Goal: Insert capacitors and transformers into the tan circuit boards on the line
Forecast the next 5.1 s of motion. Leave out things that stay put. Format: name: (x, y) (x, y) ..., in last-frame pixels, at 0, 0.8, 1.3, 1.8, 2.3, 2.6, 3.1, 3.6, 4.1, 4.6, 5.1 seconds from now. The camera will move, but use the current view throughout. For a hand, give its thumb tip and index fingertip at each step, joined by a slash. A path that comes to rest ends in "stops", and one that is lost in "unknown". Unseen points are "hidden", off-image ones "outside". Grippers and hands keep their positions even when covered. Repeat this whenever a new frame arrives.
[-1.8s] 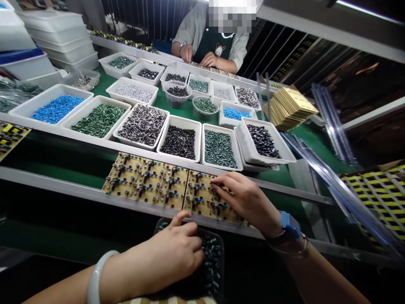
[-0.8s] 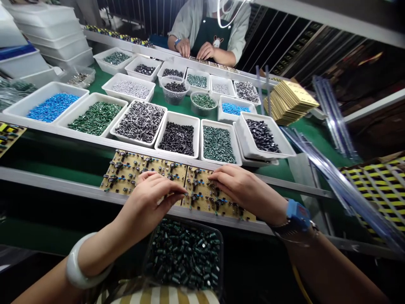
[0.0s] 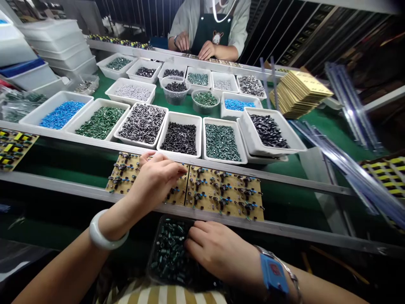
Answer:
left hand: (183, 172)/(186, 174) (183, 171)/(189, 175) (202, 248)/(193, 253) (197, 226)/(205, 227) (181, 195)/(186, 195) (179, 194)/(183, 190) (179, 191)/(182, 187) (181, 185)/(182, 186) (179, 183)/(180, 186) (197, 213)/(195, 206) (198, 246)/(192, 254)
right hand: (188, 249)/(194, 252) (225, 202)/(214, 193) (220, 195)/(214, 191) (215, 195)/(213, 194) (215, 197)/(212, 196) (216, 197)/(213, 194) (207, 213)/(201, 205) (189, 248)/(194, 248) (192, 246)/(192, 242) (219, 220)/(210, 214) (220, 212)/(212, 207)

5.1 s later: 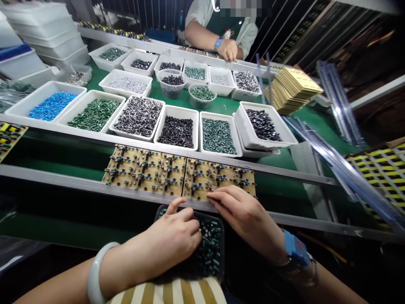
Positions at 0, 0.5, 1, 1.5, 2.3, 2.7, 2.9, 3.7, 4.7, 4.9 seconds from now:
small green capacitor: hidden hidden hidden hidden (216, 215) (260, 206) (263, 208) (267, 211) hidden hidden
left hand: (195, 234)/(190, 241) (195, 227)/(192, 231) (175, 194)/(179, 194) (174, 194)/(178, 193) (182, 207)/(195, 200) (219, 254)/(221, 246) (228, 246)/(227, 249) (238, 219)/(232, 216) (231, 201)/(229, 201) (235, 203)/(230, 203)
right hand: (217, 201)/(209, 196) (217, 204)/(205, 198) (185, 236)/(190, 235) (192, 233)/(189, 234) (222, 221)/(217, 215) (265, 210)/(259, 203) (268, 212)/(263, 205) (270, 218)/(272, 210) (226, 248)/(233, 258) (235, 249)/(234, 250)

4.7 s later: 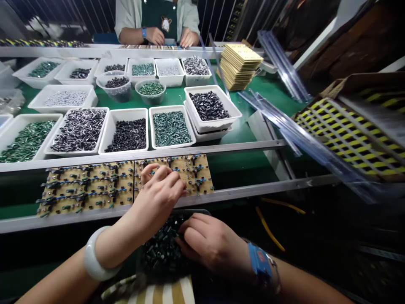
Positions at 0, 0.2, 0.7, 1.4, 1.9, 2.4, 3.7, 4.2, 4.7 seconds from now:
small green capacitor: hidden hidden hidden hidden (182, 192) (181, 182) hidden hidden hidden
left hand: (182, 190)/(182, 190) (186, 191)/(182, 192) (190, 236)/(184, 239) (183, 230)/(194, 230) (179, 192)/(184, 192) (179, 182)/(181, 181) (195, 225)/(191, 222) (190, 242)/(183, 245) (192, 247)/(186, 250)
right hand: (179, 239)/(187, 247) (182, 239)/(183, 239) (219, 177)/(215, 172) (217, 176)/(212, 172) (217, 177)/(207, 174) (180, 239)/(179, 228) (218, 167)/(211, 160) (213, 163)/(208, 159) (213, 164)/(207, 161)

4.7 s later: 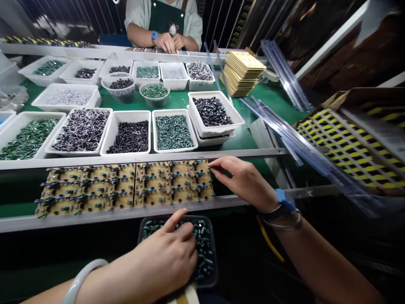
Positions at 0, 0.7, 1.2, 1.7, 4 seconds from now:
dark plastic tub of green capacitors: (182, 252) (182, 252) (182, 252) (182, 252) (246, 112)
left hand: (191, 255)/(185, 257) (180, 190)/(183, 191) (182, 168)/(185, 170) (186, 165)/(181, 167) unknown
right hand: (214, 170)/(209, 167) (175, 255)/(182, 236) (171, 245)/(176, 243) (171, 246)/(177, 243) (253, 109)/(248, 113)

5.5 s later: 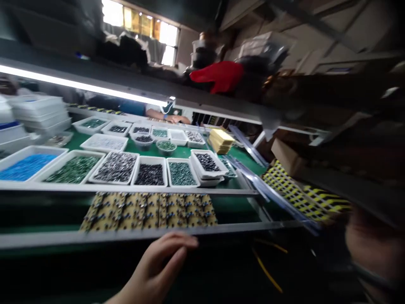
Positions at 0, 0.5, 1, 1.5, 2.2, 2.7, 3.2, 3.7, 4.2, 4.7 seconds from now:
small yellow transformer: hidden hidden hidden (151, 301) (123, 220) stops
small yellow transformer: hidden hidden hidden hidden hidden (81, 232) (99, 219) stops
left hand: (185, 249)/(197, 245) outside/(145, 277) outside outside outside (77, 240)/(84, 227) (92, 223)/(100, 219) (95, 220)/(99, 222) outside (69, 260)/(73, 248)

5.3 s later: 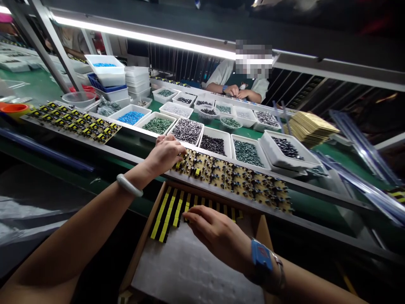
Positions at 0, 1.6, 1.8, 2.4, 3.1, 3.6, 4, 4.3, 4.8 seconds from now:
small yellow transformer: (186, 218) (200, 164) stops
small yellow transformer: hidden hidden hidden (177, 159) (184, 148) (186, 151) stops
small yellow transformer: hidden hidden hidden (200, 221) (201, 221) (207, 181) (205, 155) stops
left hand: (181, 157)/(186, 155) (192, 204)/(185, 201) (176, 229)/(176, 225) (181, 164)/(185, 159) (183, 149)/(187, 147) (183, 148)/(186, 151) (183, 148)/(186, 152) stops
right hand: (194, 221)/(184, 215) (200, 165)/(200, 164) (201, 168)/(200, 171) (212, 229)/(205, 233) (212, 232)/(200, 225) (213, 186)/(205, 180) (205, 158)/(204, 153) stops

